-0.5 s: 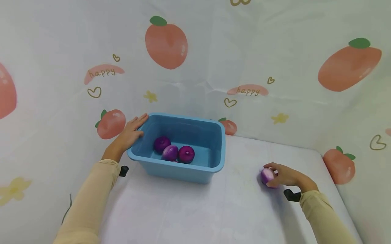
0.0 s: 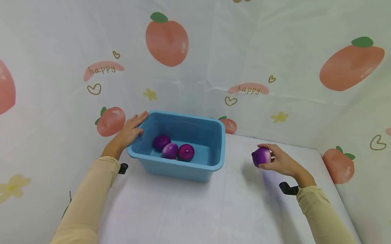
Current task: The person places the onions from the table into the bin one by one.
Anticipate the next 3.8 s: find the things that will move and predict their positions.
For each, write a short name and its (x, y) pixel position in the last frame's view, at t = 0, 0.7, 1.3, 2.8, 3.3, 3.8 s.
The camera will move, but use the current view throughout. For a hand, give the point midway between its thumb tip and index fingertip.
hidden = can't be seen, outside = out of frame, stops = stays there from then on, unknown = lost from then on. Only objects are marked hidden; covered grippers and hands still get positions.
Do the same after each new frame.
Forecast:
purple onion: (261, 157) (248, 141) (205, 124) (176, 131) (176, 132) (177, 138)
right hand: (258, 157) (246, 141) (202, 125) (173, 133) stops

